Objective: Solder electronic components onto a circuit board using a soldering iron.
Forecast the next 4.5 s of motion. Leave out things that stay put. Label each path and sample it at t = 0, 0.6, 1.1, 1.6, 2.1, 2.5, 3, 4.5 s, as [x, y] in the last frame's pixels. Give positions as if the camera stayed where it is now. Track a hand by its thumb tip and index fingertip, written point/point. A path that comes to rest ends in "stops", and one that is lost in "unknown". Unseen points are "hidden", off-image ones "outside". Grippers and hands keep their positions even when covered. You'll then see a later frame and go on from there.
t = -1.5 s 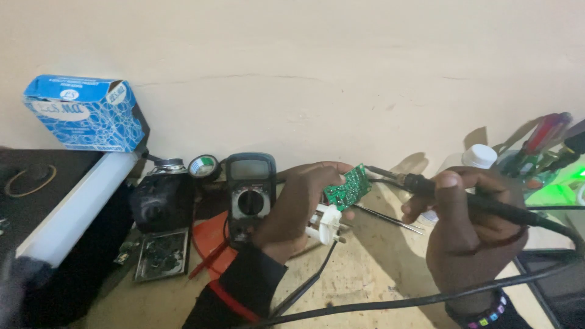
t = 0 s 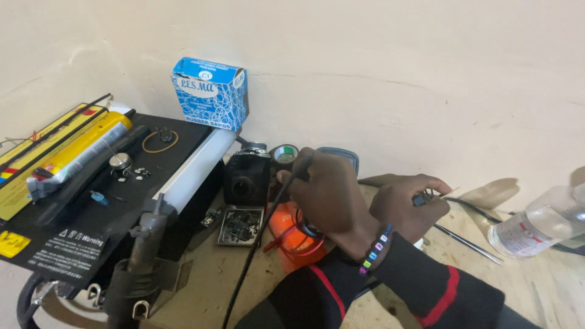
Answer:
black soldering iron: [300, 166] [544, 228] [526, 237] [528, 235] [522, 234] [521, 233] [537, 237] [541, 232]
left hand: [444, 204]/[448, 192] [428, 193]/[434, 187] [426, 185]/[434, 181] [426, 185]/[434, 179] [423, 185]/[432, 180] [422, 185]/[432, 179] [423, 184]/[431, 180] [423, 190]/[436, 184]
right hand: [275, 169]/[288, 178] [561, 208]/[549, 227] [510, 215]/[511, 226] [511, 213]/[514, 225] [506, 211]/[512, 222] [505, 211]/[510, 224] [538, 222]/[531, 228] [539, 220]/[529, 234]

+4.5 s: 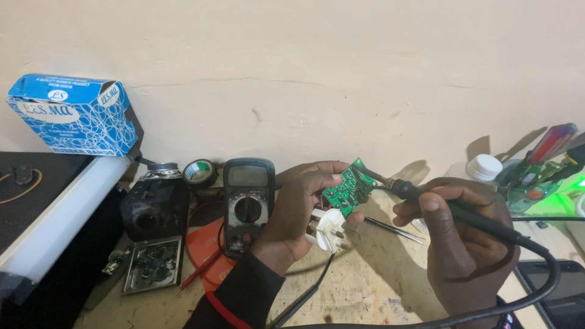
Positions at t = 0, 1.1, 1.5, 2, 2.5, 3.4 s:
black soldering iron: [434, 203] [434, 204] [437, 205] [427, 207] [425, 208] [420, 210]
right hand: [430, 191]/[426, 206] [427, 196]/[422, 209] [431, 201]/[432, 202] [423, 209]/[429, 203] [419, 212]/[427, 204] [412, 212]/[417, 206]

